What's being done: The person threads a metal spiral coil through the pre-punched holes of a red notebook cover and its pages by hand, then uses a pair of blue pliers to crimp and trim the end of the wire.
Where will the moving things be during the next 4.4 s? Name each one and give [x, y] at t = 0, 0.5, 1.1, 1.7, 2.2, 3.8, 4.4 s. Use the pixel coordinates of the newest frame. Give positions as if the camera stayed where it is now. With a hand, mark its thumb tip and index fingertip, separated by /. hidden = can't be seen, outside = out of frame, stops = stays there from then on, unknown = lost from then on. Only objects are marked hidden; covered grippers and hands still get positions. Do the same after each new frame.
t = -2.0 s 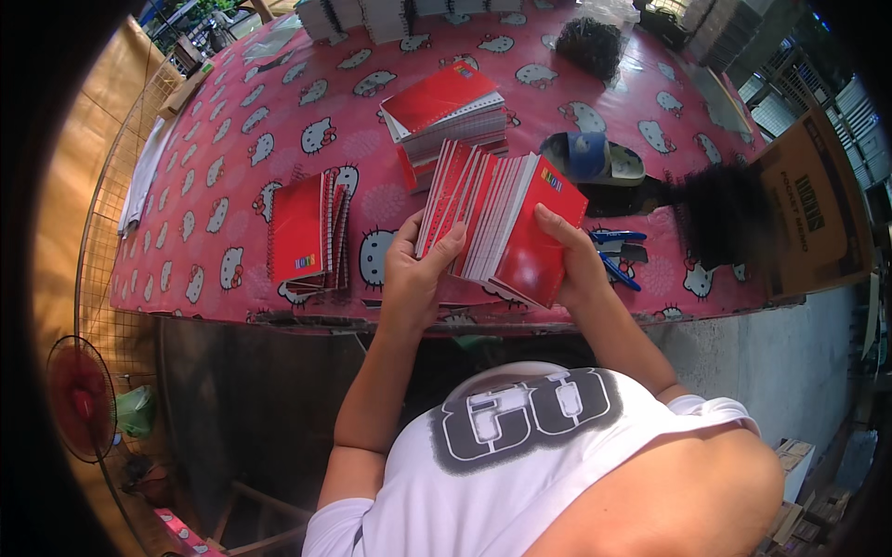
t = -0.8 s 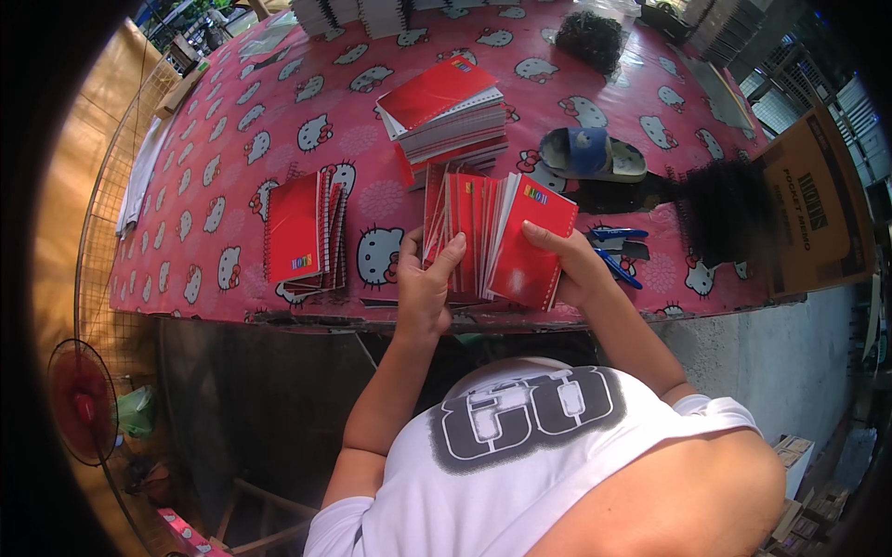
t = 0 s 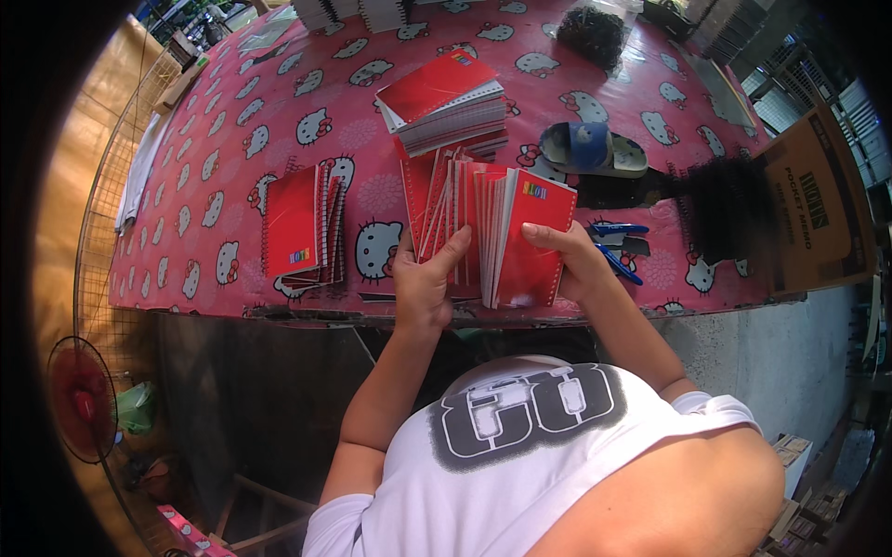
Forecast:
stack of unbound red notebooks: [488, 230] [492, 207] [447, 233] [474, 219] [466, 222] [500, 216] [500, 216]
red notebook: hidden hidden hidden hidden hidden [452, 195] [487, 186]
left hand: [463, 229]/[444, 209] [435, 218]/[412, 179] [375, 179]/[431, 173] [477, 287]/[382, 183] [483, 294]/[381, 199] [433, 226]/[422, 156] [503, 175]/[489, 156]
right hand: [528, 224]/[512, 210] [552, 275]/[555, 206] [481, 262]/[438, 194] [549, 265]/[538, 116] [510, 297]/[515, 163] [500, 204]/[508, 173] [679, 184]/[685, 180]

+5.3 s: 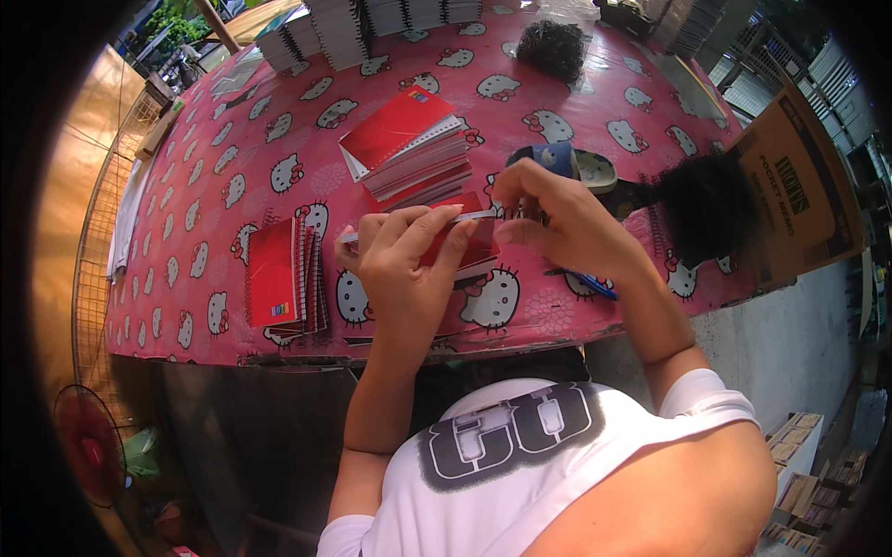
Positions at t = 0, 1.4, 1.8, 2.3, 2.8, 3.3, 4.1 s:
red notebook: [439, 234] [429, 249] [454, 234] [451, 230] [449, 229] [443, 216] [442, 227]
blue slide sandal: [564, 167] [564, 167] [584, 108] [556, 130] [457, 152] [554, 177] [558, 178]
black spiral coil: [513, 212] [483, 228] [501, 212] [465, 208] [453, 210] [441, 194] [454, 199]
left hand: [468, 227]/[453, 211] [463, 243]/[453, 224] [481, 227]/[461, 204] [443, 223]/[417, 194] [394, 232]/[378, 203] [404, 222]/[378, 191] [396, 231]/[375, 209]
right hand: [510, 217]/[496, 197] [547, 174]/[545, 153] [569, 154]/[568, 120] [526, 174]/[504, 134] [499, 155]/[490, 119] [571, 185]/[574, 166] [555, 235]/[554, 187]

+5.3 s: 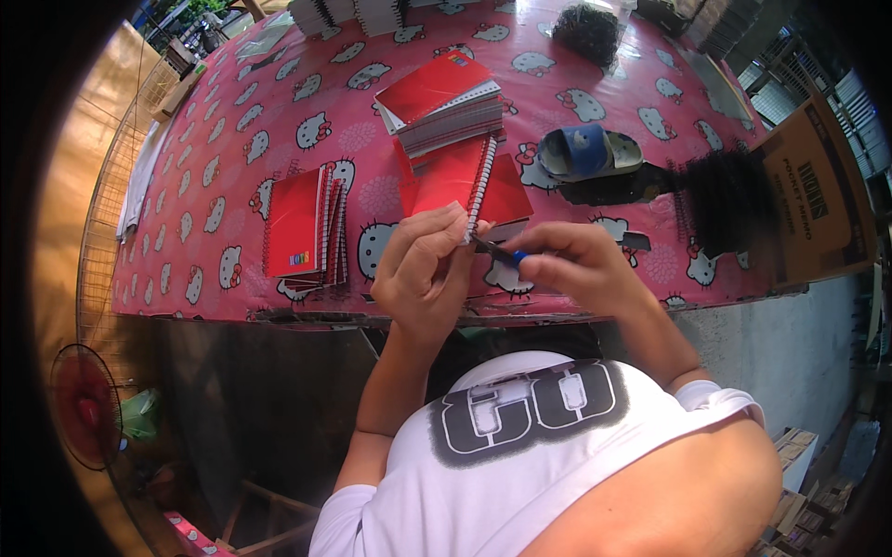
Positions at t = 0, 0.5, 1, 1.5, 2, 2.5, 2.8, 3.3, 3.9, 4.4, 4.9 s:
stack of spiral-bound red notebooks: [305, 226] [305, 226] [305, 226] [297, 261] [612, 295] [692, 244] [670, 278] [656, 288] [649, 304] [637, 305] [652, 297]
red notebook: [453, 188] [279, 214] [300, 223] hidden hidden hidden hidden hidden hidden hidden hidden
blue-handled pliers: [507, 255] [617, 224] [625, 210] stops
black spiral coil: [481, 185] [289, 189] [328, 220] hidden hidden hidden hidden hidden hidden hidden hidden
left hand: [472, 229]/[466, 219] [242, 151]/[251, 112] [254, 183]/[271, 188] [267, 245]/[287, 233] [560, 348]/[568, 269] [674, 271]/[687, 186] [618, 328]/[658, 216] [604, 337]/[654, 220] [602, 342]/[657, 227] [575, 345]/[657, 231] [571, 338]/[648, 232]
right hand: [528, 265]/[511, 254] [612, 223]/[621, 195] [323, 278]/[356, 256] [284, 272]/[307, 235] [572, 367]/[636, 263] [648, 284]/[720, 254] [608, 328]/[698, 294] [575, 344]/[700, 304] [574, 344]/[676, 310] [549, 344]/[663, 308] [638, 411]/[688, 313]

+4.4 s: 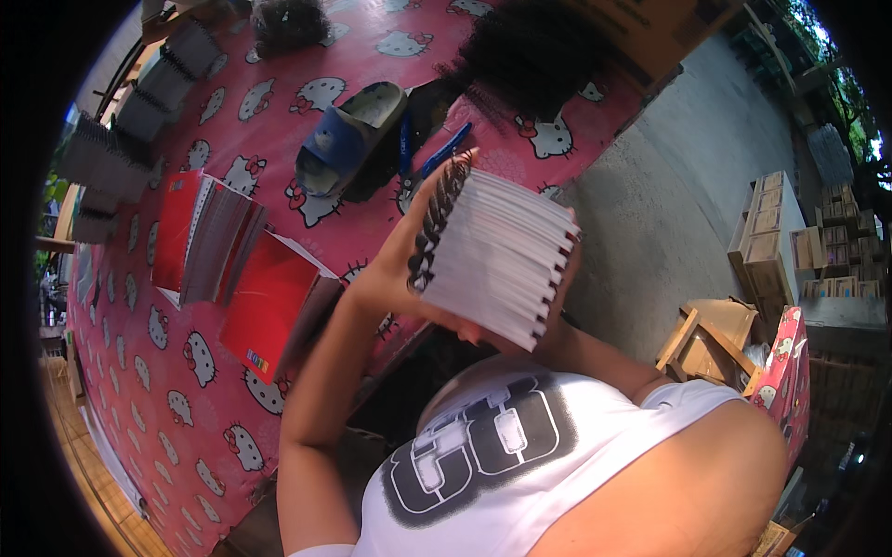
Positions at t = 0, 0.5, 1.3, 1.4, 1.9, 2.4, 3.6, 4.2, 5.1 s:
stack of spiral-bound red notebooks: [495, 255] [495, 244] [499, 239] [494, 235] [184, 481] [196, 451] [193, 441] stops
left hand: [469, 337]/[459, 158] [459, 337]/[457, 162] [479, 317]/[462, 158] [482, 313]/[457, 153] [137, 422]/[154, 379] [176, 418]/[188, 405] unknown
right hand: [456, 341]/[536, 220] [572, 375]/[553, 225] [490, 349]/[568, 208] [471, 325]/[554, 205] [177, 452]/[160, 344] [190, 438]/[191, 359] unknown

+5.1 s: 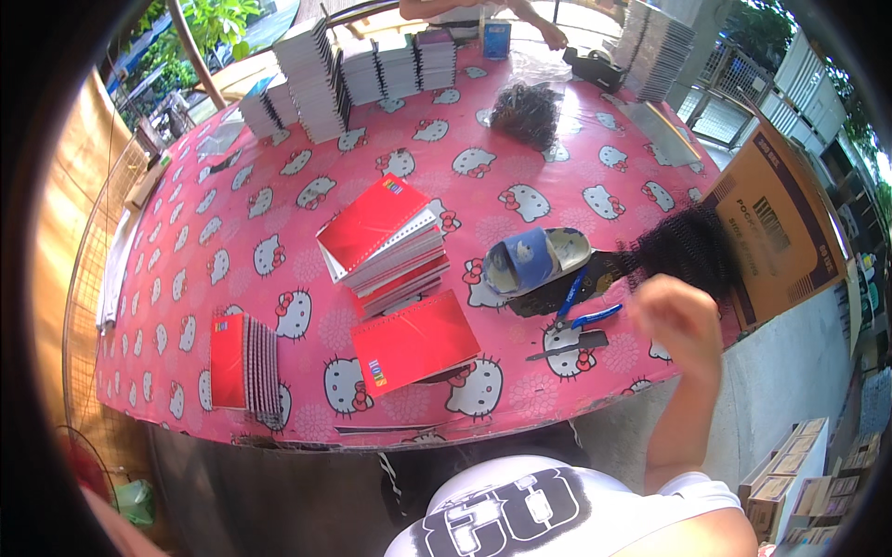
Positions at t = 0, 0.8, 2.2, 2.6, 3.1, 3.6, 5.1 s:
red notebook: hidden [419, 307] [422, 335] [414, 344] [443, 332] [442, 331] [411, 336]
blue slide sandal: [537, 260] [537, 260] [537, 260] [518, 263] [531, 232] [495, 247] [533, 246]
blue-handled pliers: [580, 309] [580, 309] [580, 309] [580, 309] [580, 309] [580, 309] [488, 390]
black spiral coil: hidden hidden [472, 320] [468, 327] [487, 314] [467, 317] [447, 330]
left hand: [326, 387]/[311, 358] [424, 309]/[420, 291] [450, 333]/[446, 313] [445, 340]/[437, 319] [470, 328]/[447, 309] [459, 324]/[435, 294] [444, 378]/[436, 368]
right hand: [646, 318]/[649, 315] [557, 298]/[555, 280] [469, 323]/[475, 311] [543, 268]/[534, 250] [571, 259]/[566, 228] [519, 263]/[514, 236] [485, 408]/[494, 363]

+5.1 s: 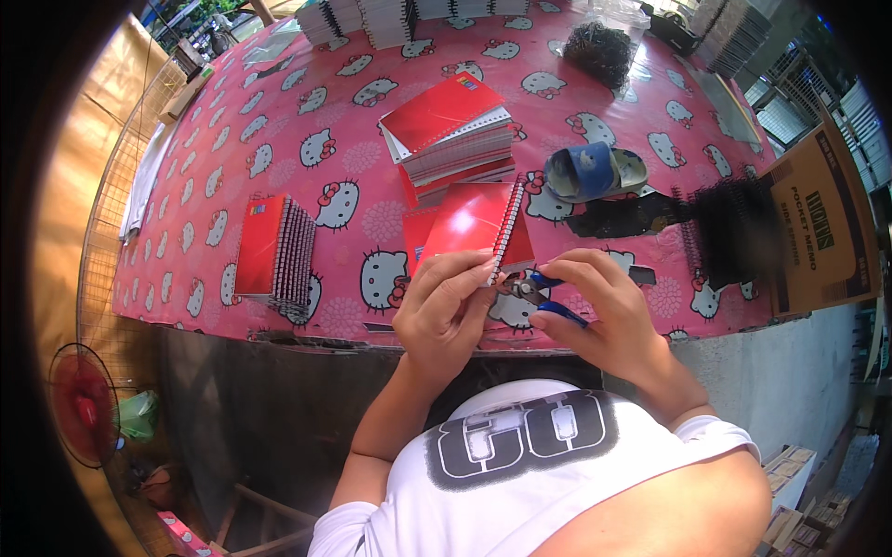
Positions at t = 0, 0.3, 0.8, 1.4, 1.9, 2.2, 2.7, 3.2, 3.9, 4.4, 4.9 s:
red notebook: [470, 226] [466, 238] [256, 245] stops
red notebook: hidden hidden hidden [474, 225] [472, 228] [476, 234] [472, 235] [473, 237] [495, 227] [504, 229] [502, 226]
blue slide sandal: [594, 171] [594, 171] [594, 171] [594, 171] [594, 171] [594, 171] [594, 171] [594, 171] [559, 164] [605, 180] [555, 149]
blue-handled pliers: [544, 294] [529, 327] [569, 292] stops
black spiral coil: [507, 226] [505, 236] [235, 233] hidden hidden hidden hidden hidden hidden hidden hidden
black spiral coil: hidden hidden hidden [678, 198] [557, 219] [565, 218] [540, 221] [528, 228] [564, 222] [552, 221] [530, 213]
left hand: [495, 278]/[491, 263] [477, 283]/[475, 277] [219, 266]/[219, 276] [473, 195]/[471, 182] [492, 224]/[487, 208] [504, 233]/[492, 222] [501, 237]/[495, 214] [505, 243]/[503, 221] [531, 231]/[509, 208] [530, 224]/[512, 202] [509, 217]/[488, 183]
right hand: [534, 316]/[552, 267] [521, 314]/[515, 300] [625, 232]/[643, 211] [676, 195]/[686, 188] [566, 231]/[564, 204] [552, 228]/[549, 208] [530, 238]/[537, 206] [533, 226]/[539, 217] [595, 183]/[593, 154] [591, 185]/[581, 148] [582, 182]/[567, 136]

